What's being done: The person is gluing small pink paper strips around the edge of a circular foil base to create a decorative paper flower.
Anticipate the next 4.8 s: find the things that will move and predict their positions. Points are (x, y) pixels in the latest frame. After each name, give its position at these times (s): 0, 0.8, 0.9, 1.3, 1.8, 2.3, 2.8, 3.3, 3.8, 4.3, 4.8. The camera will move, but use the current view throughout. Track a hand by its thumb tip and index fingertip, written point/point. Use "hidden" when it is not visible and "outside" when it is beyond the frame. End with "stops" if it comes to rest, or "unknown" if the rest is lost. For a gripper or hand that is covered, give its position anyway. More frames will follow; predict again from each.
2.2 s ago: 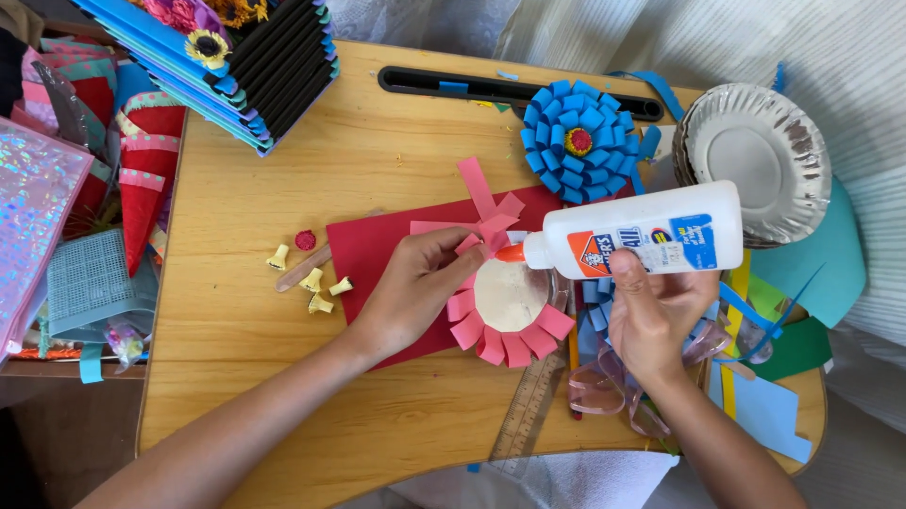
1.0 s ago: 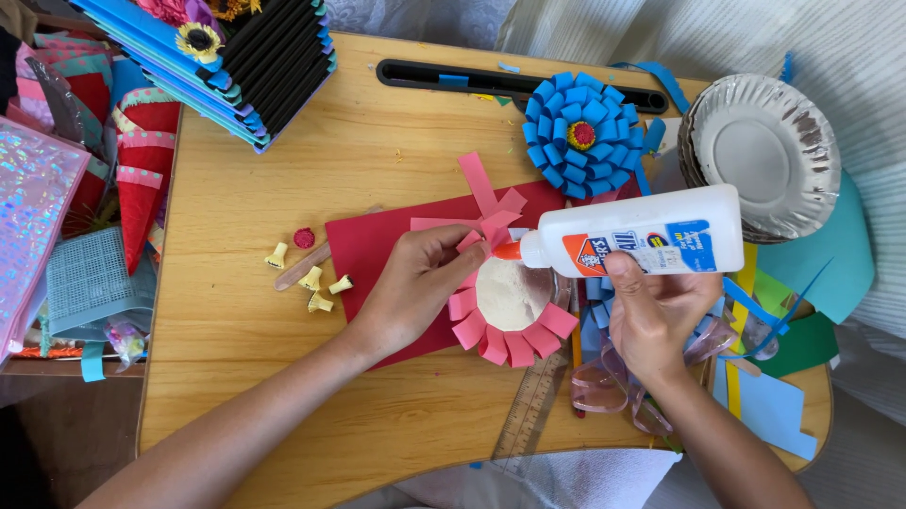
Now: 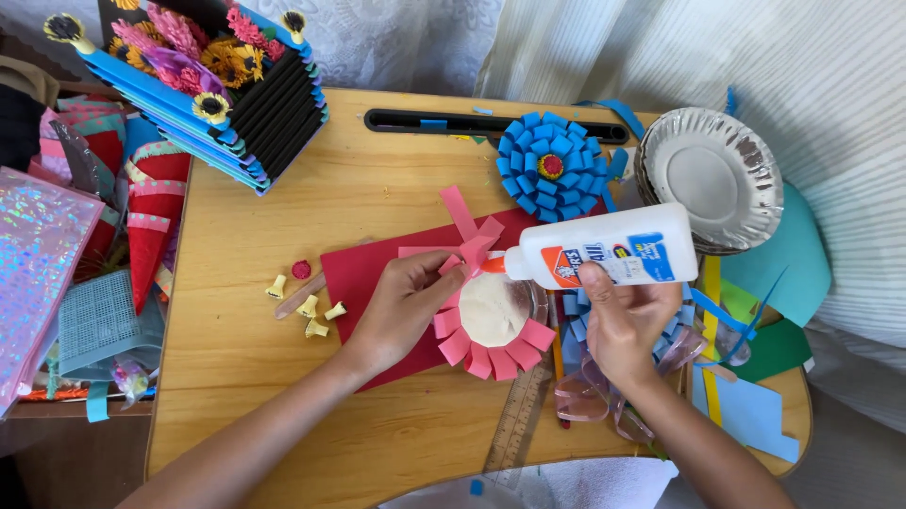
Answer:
white glue bottle with orange tip: (597, 252) (637, 256) (612, 251) (594, 250) (591, 258) (588, 183) (352, 148) (366, 152) (329, 153) (338, 158) (338, 158)
round foil base with pink paper petals: (494, 310) (491, 320) (491, 319) (491, 321) (491, 319) (485, 335) (481, 342) (481, 338) (482, 339) (482, 344) (489, 351)
left hand: (463, 271)/(472, 288) (466, 273)/(480, 287) (461, 273)/(470, 288) (464, 274)/(463, 298) (466, 273)/(461, 299) (468, 286)/(485, 293) (461, 291)/(472, 301) (460, 291)/(474, 290) (462, 294)/(479, 285) (465, 301)/(465, 313) (489, 302)/(489, 321)
right hand: (582, 267)/(630, 227) (626, 280)/(674, 240) (596, 271)/(648, 228) (574, 272)/(616, 226) (570, 282)/(610, 238) (555, 168)/(515, 178) (352, 165)/(336, 187) (358, 178)/(341, 190) (339, 192)/(317, 204) (517, 220)/(473, 224) (546, 250)/(513, 241)

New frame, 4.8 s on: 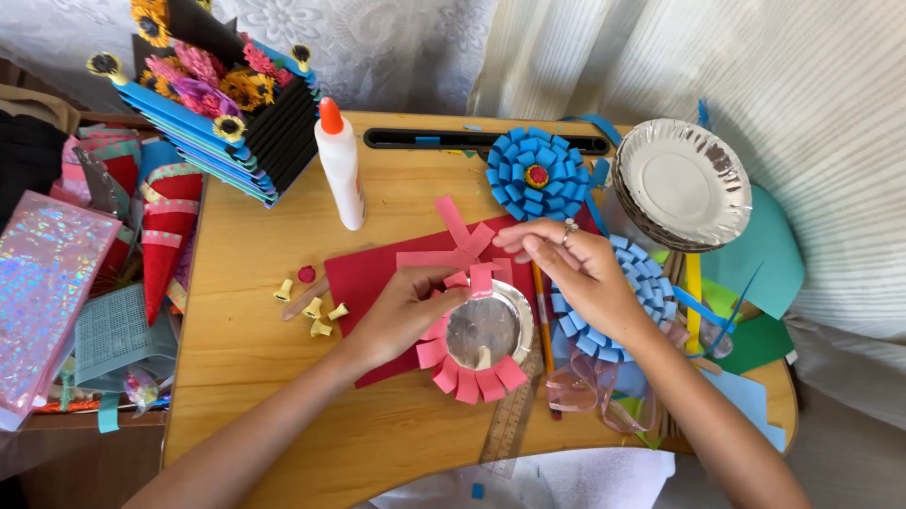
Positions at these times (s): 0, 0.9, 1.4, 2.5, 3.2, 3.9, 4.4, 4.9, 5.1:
left hand: (480, 289)/(480, 306) (483, 301)/(488, 313) (483, 296)/(486, 313) (489, 300)/(479, 318) (489, 304)/(483, 320) (486, 307)/(482, 322) (484, 304)/(486, 318) (485, 307)/(484, 318) (484, 315)/(486, 321)
right hand: (530, 240)/(501, 234) (518, 268)/(494, 267) (503, 292)/(492, 274) (503, 290)/(491, 278) (500, 291)/(485, 274) (506, 302)/(492, 285) (504, 302)/(503, 301) stops

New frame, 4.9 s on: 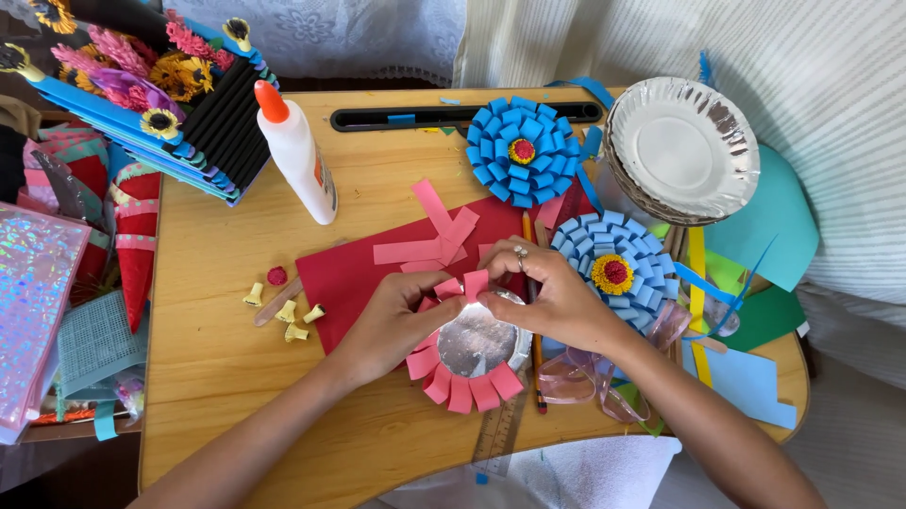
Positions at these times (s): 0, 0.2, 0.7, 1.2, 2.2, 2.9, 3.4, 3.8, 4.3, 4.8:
left hand: (464, 304)/(463, 316) (464, 311)/(467, 318) (464, 307)/(463, 319) (450, 308)/(481, 309) (464, 305)/(465, 311) (471, 311)/(471, 319) (474, 313)/(474, 323) (468, 309)/(469, 323) (475, 317)/(475, 323) (471, 315)/(477, 315)
right hand: (486, 296)/(490, 293) (484, 296)/(486, 292) (481, 303)/(478, 286) (483, 299)/(478, 288) (482, 292)/(473, 284) (484, 288)/(475, 268) stops

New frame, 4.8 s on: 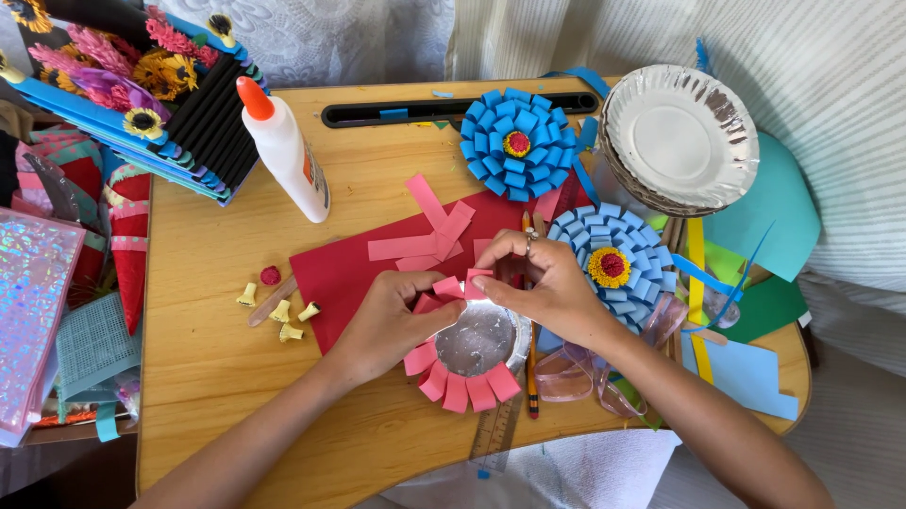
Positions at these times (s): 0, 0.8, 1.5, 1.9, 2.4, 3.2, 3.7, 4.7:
round foil base with pink paper petals: (473, 336) (472, 333) (460, 298) (455, 273) (465, 270) (479, 267) (464, 268) (466, 266)
left hand: (465, 311)/(471, 312) (467, 307)/(470, 307) (418, 232)/(417, 277) (396, 226)/(418, 249) (366, 213)/(443, 258) (335, 212)/(416, 254) (453, 284)/(437, 292) (443, 286)/(441, 268)
right hand: (476, 286)/(472, 270) (475, 297)/(463, 258) (522, 234)/(521, 235) (532, 225)/(520, 197) (521, 237)/(529, 190) (537, 230)/(548, 185) (524, 228)/(529, 197) (485, 283)/(462, 283)

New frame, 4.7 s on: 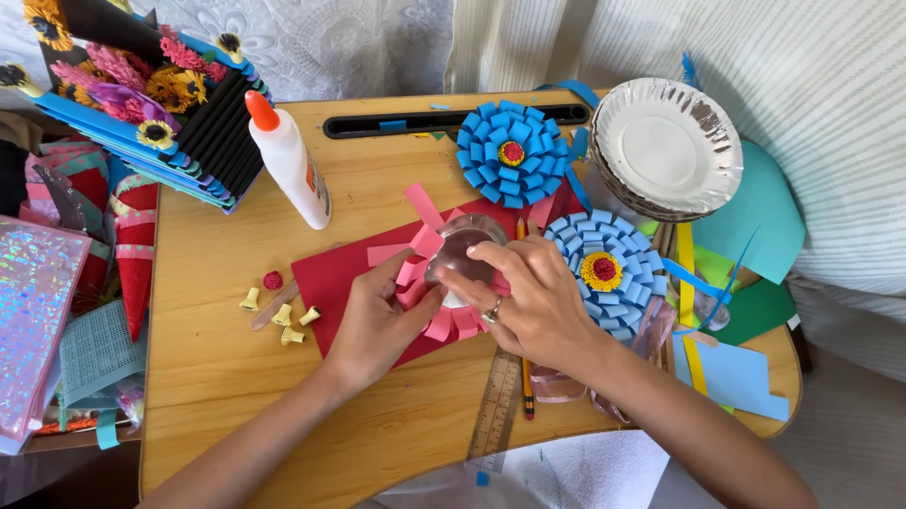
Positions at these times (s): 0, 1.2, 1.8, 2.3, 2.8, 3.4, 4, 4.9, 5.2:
round foil base with pink paper petals: (464, 270) (466, 274) (466, 274) (467, 275) (465, 277) (455, 278) (456, 286) (460, 286) (475, 310)
left hand: (442, 290)/(440, 273) (446, 296)/(442, 300) (445, 299)/(443, 300) (445, 300)/(444, 301) (439, 299)/(446, 291) (432, 294)/(411, 243) (436, 302)/(431, 255) (434, 303)/(437, 257) (447, 309)/(459, 284)
right hand: (482, 286)/(460, 286) (485, 283)/(449, 269) (490, 281)/(465, 272) (485, 276)/(463, 267) (524, 258)/(481, 230) (531, 236)/(503, 199) (447, 182)/(436, 185) (432, 191)/(456, 188) (518, 222)/(519, 245)

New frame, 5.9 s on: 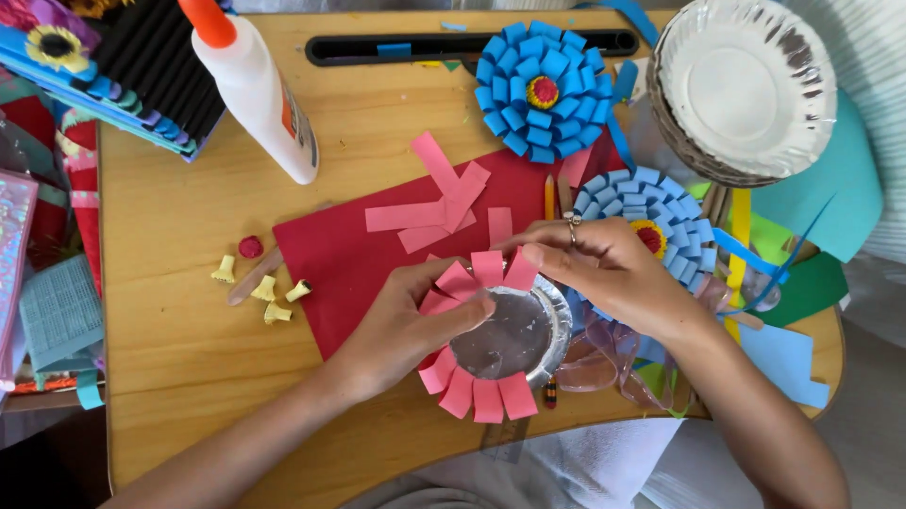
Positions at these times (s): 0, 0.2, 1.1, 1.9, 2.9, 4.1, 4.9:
round foil base with pink paper petals: (500, 334) (494, 333) (479, 333) (480, 334) (482, 328) (482, 327) (493, 295)
left hand: (492, 312)/(498, 312) (497, 297)/(500, 308) (485, 299)/(488, 305) (487, 297)/(491, 306) (486, 293)/(482, 314) (487, 290)/(462, 321) (467, 268)/(464, 294)
right hand: (529, 252)/(497, 255) (526, 257)/(497, 266) (524, 267)/(505, 281) (523, 271)/(504, 284) (509, 288)/(505, 258) (506, 290)/(506, 267) (517, 277)/(501, 237)

